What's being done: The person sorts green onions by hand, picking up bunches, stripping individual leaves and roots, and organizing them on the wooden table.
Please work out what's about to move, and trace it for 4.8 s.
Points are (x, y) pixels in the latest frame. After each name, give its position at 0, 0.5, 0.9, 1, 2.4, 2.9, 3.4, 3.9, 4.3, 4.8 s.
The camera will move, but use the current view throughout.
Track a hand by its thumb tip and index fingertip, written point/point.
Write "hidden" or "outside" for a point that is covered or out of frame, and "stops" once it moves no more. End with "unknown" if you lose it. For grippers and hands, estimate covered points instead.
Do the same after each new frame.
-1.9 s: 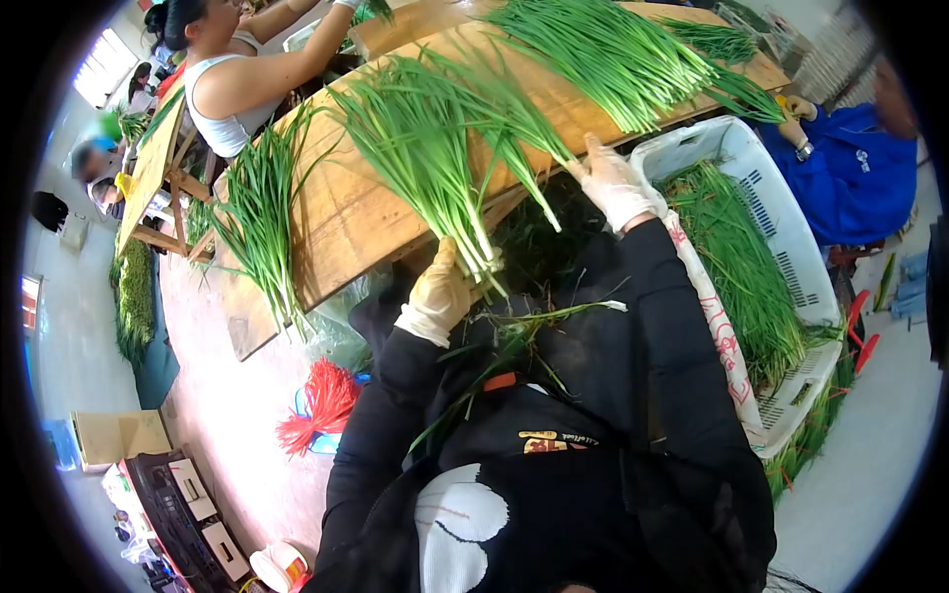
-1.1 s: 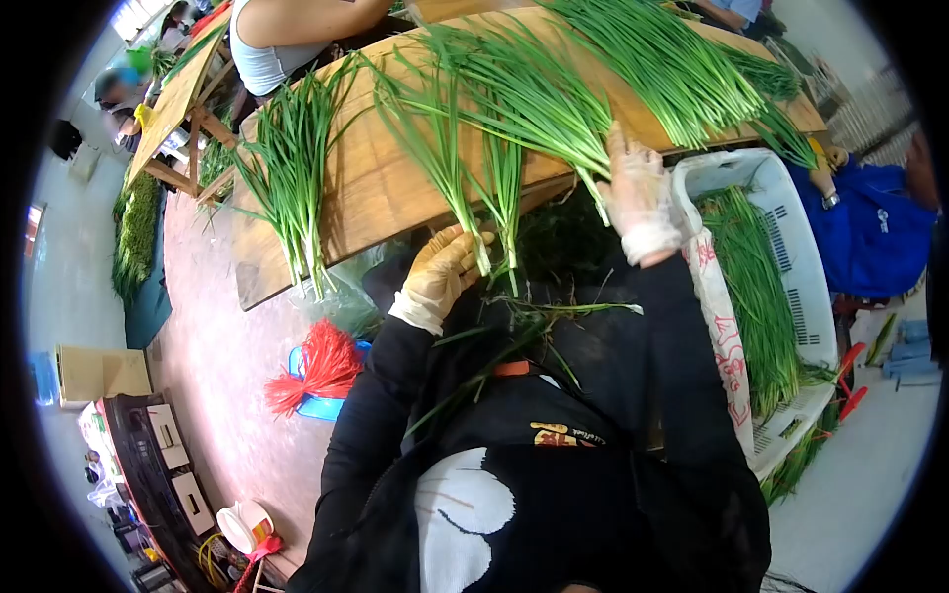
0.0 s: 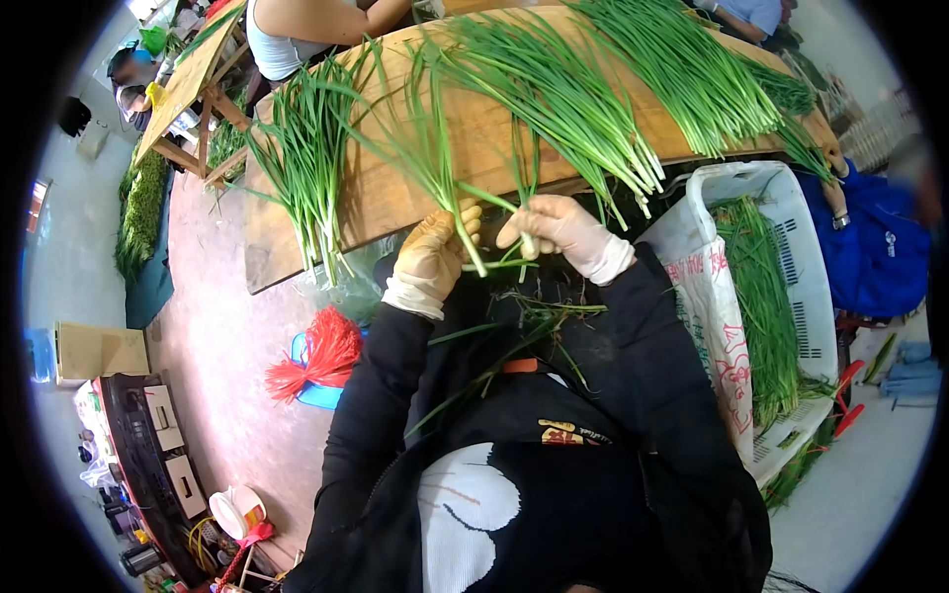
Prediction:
loose bunch of green onions: (564, 107) (564, 107) (564, 107) (564, 107) (564, 107) (585, 116) (601, 108) stops
small bunch of green onions: (434, 170) (459, 187) (502, 188) (504, 188) (474, 206) (443, 173) (430, 172) (477, 194) (435, 164) (460, 171)
long green onion leaf: (482, 194) (550, 185) (804, 221) (827, 293) hidden hidden hidden hidden hidden hidden
left hand: (443, 213)/(463, 205) (509, 236)/(516, 228) (537, 239)/(549, 221) (524, 243)/(534, 221) (499, 242)/(524, 229) (468, 200)/(500, 198) (460, 200)/(488, 195) (507, 225)/(510, 222) (467, 192)/(471, 192) (492, 200)/(509, 198)
right hand: (519, 218)/(513, 236) (614, 206)/(600, 246) (794, 330)/(784, 327) (747, 342)/(737, 341) (525, 291)/(520, 309) (617, 184)/(634, 173) (645, 159)/(611, 196) (527, 261)/(540, 274) (576, 346)/(596, 347) (588, 227)/(583, 229)

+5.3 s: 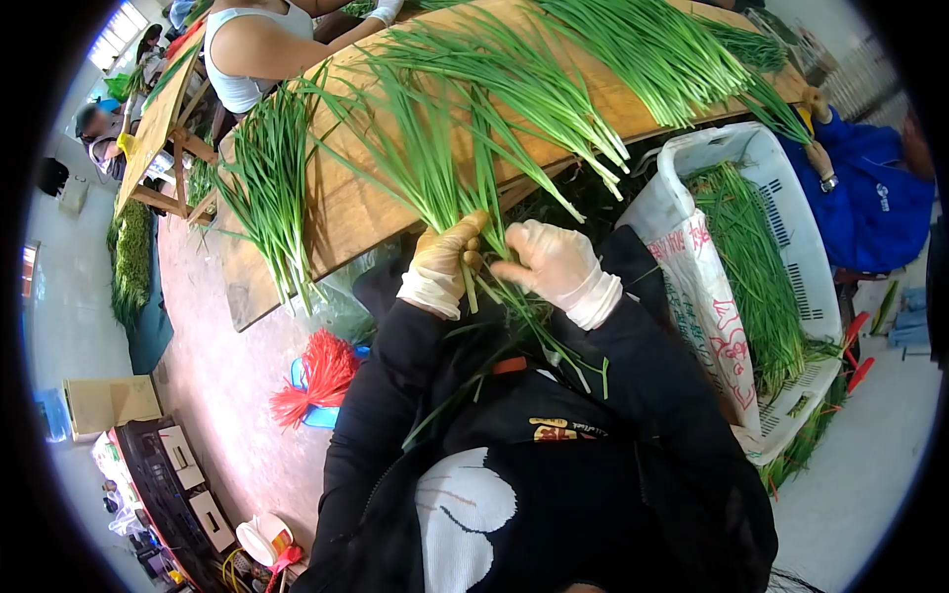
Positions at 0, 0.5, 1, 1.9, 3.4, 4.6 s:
small bunch of green onions: (434, 193) (430, 196) (446, 197) (398, 172) (437, 187) (391, 185)
left hand: (474, 216)/(473, 215) (461, 223)/(465, 220) (475, 218)/(483, 212) (401, 188)/(434, 175) (467, 209)/(488, 210) (446, 203)/(448, 201)
right hand: (497, 265)/(518, 248) (612, 157)/(604, 155) (488, 245)/(495, 253) (477, 313)/(483, 317) (491, 245)/(493, 255) (528, 317)/(553, 316)

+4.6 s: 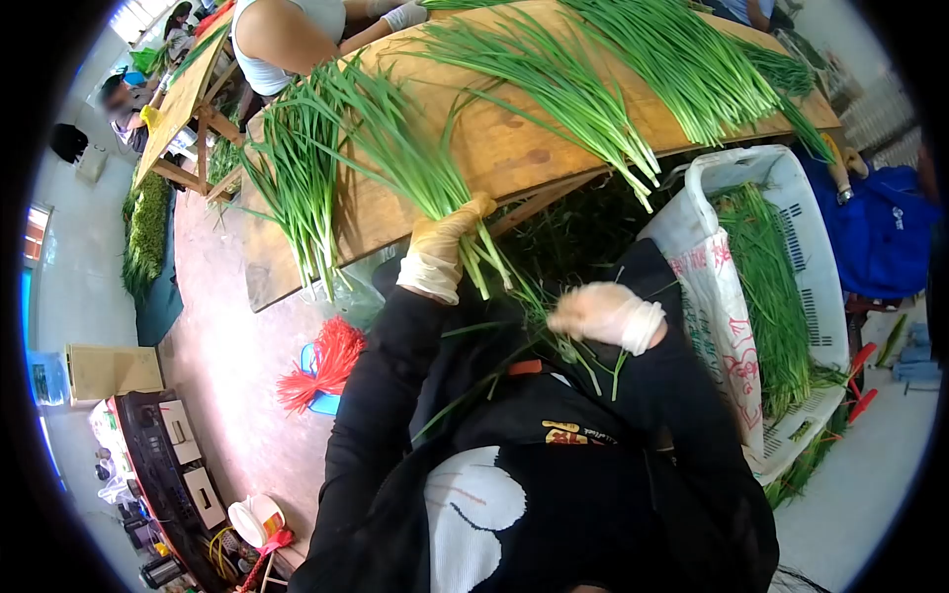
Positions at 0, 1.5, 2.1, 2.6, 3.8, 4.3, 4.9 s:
loose bunch of green onions: (575, 101) (575, 101) (596, 61) (551, 115) hidden hidden hidden
small bunch of green onions: (427, 178) (348, 124) hidden hidden hidden hidden hidden
left hand: (481, 201)/(482, 199) (401, 201)/(362, 143) (335, 176)/(302, 162) (535, 223)/(538, 217) (526, 271)/(534, 237) (510, 223)/(534, 221) (534, 241)/(535, 227)
right hand: (553, 321)/(576, 322) (616, 249)/(618, 230) (665, 116)/(668, 90) (602, 199)/(612, 198) (587, 264)/(553, 288) (532, 282)/(539, 280) (542, 267)/(544, 269)

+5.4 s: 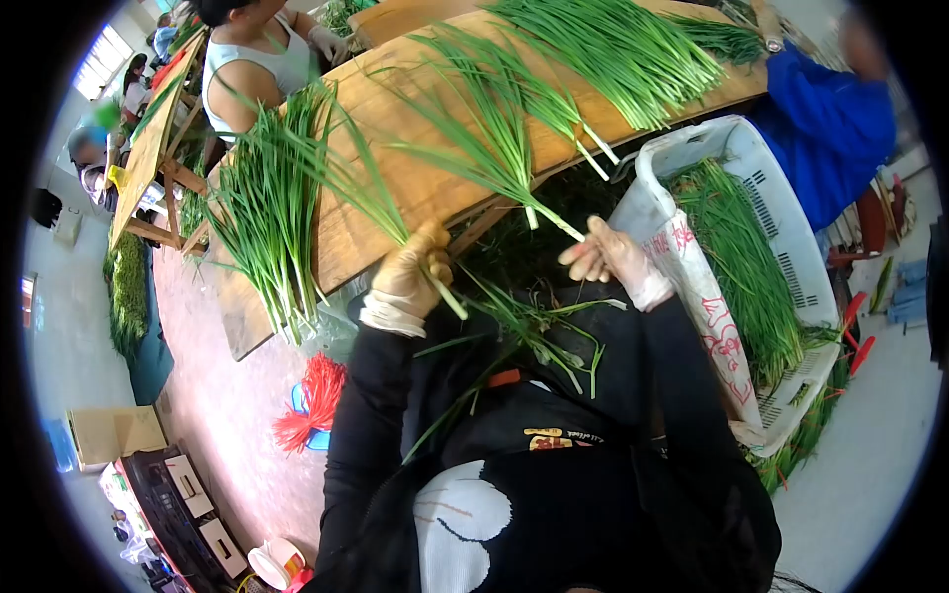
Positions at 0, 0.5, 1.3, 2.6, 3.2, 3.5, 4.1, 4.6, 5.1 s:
small bunch of green onions: (380, 208) (425, 208) (405, 211) (450, 225) (374, 196) (418, 198) (404, 195) (412, 200) (303, 195)
single green onion: (507, 184) (453, 217) (433, 220) hidden hidden hidden hidden hidden hidden
single green onion: (510, 133) (510, 133) (510, 133) (510, 133) (510, 133) (507, 133) (518, 136) (445, 221) hidden
left hand: (425, 227)/(438, 222) (473, 238)/(488, 229) (446, 230)/(466, 227) (478, 256)/(493, 249) (407, 213)/(419, 206) (448, 236)/(466, 231) (438, 225)/(453, 225) (450, 227)/(457, 220) (349, 206)/(359, 195)
right hand: (588, 227)/(574, 263) (504, 280)/(496, 313) (541, 282)/(527, 288) (482, 286)/(497, 282) (567, 264)/(572, 261) (526, 170)/(541, 182) (551, 187)/(522, 213) (475, 284)/(492, 276) (532, 315)/(544, 313)

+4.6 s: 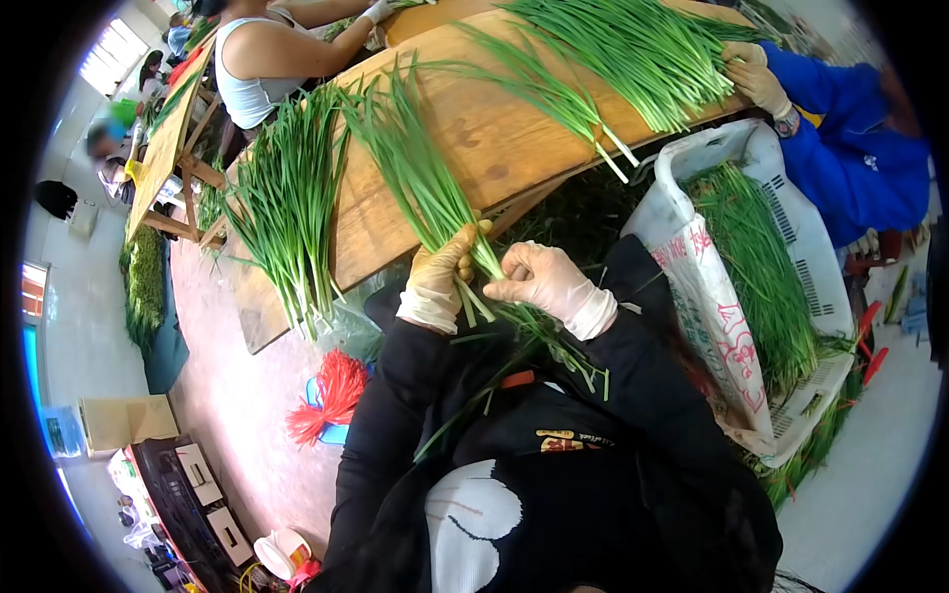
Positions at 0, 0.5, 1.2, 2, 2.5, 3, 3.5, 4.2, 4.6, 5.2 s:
small bunch of green onions: (430, 200) (322, 193) (307, 184) (341, 190) (341, 190) (341, 190) (341, 190) (341, 190) (341, 190) hidden
pair of green onions: (575, 113) (575, 113) (575, 113) (484, 199) (475, 181) (454, 190) (440, 185) (474, 195) (494, 209) (331, 157)
left hand: (467, 228)/(475, 220) (366, 206)/(377, 194) (334, 215)/(342, 198) (502, 224)/(517, 219) (488, 204)/(504, 202) (482, 199)/(490, 200) (468, 191)/(473, 198) (485, 231)/(494, 231) (504, 268)/(521, 248) (375, 201)/(349, 186)
right hand: (491, 285)/(509, 277) (548, 317)/(560, 315) (453, 274)/(432, 246) (542, 263)/(557, 269) (573, 199)/(564, 212) (574, 228)/(565, 234) (569, 279)/(574, 228) (505, 265)/(520, 259) (573, 158)/(555, 172) (549, 314)/(551, 256)

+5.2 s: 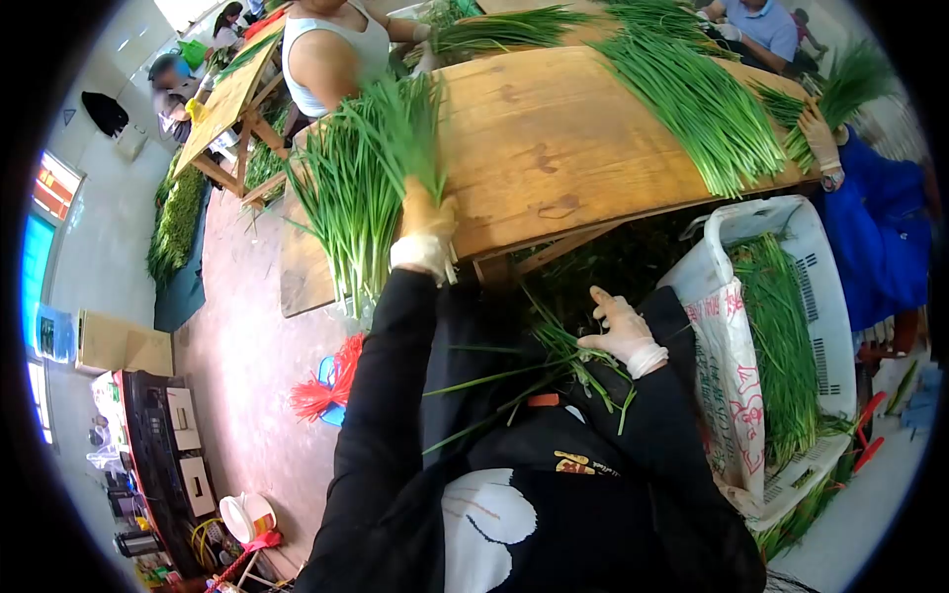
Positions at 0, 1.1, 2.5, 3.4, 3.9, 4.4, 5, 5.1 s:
large bundle of green onions: (348, 208) (358, 181) (509, 176) (530, 207) (705, 148) (726, 157) stops
bunch of untrimmed green onions: hidden hidden hidden hidden hidden (745, 355) (707, 346) (704, 339)
left hand: (449, 201)/(426, 180) (374, 216)/(371, 202) (516, 293)/(504, 242) (568, 235)/(569, 215) (682, 128)/(647, 135) (684, 131)/(669, 128) (664, 160)/(655, 143) (662, 160)/(654, 143)
right hand: (586, 344)/(598, 290) (369, 209)/(395, 180) (533, 278)/(504, 268) (561, 303)/(593, 209) (761, 223)/(776, 196) (771, 371)/(772, 361) (696, 286)/(712, 274) (695, 285)/(705, 280)

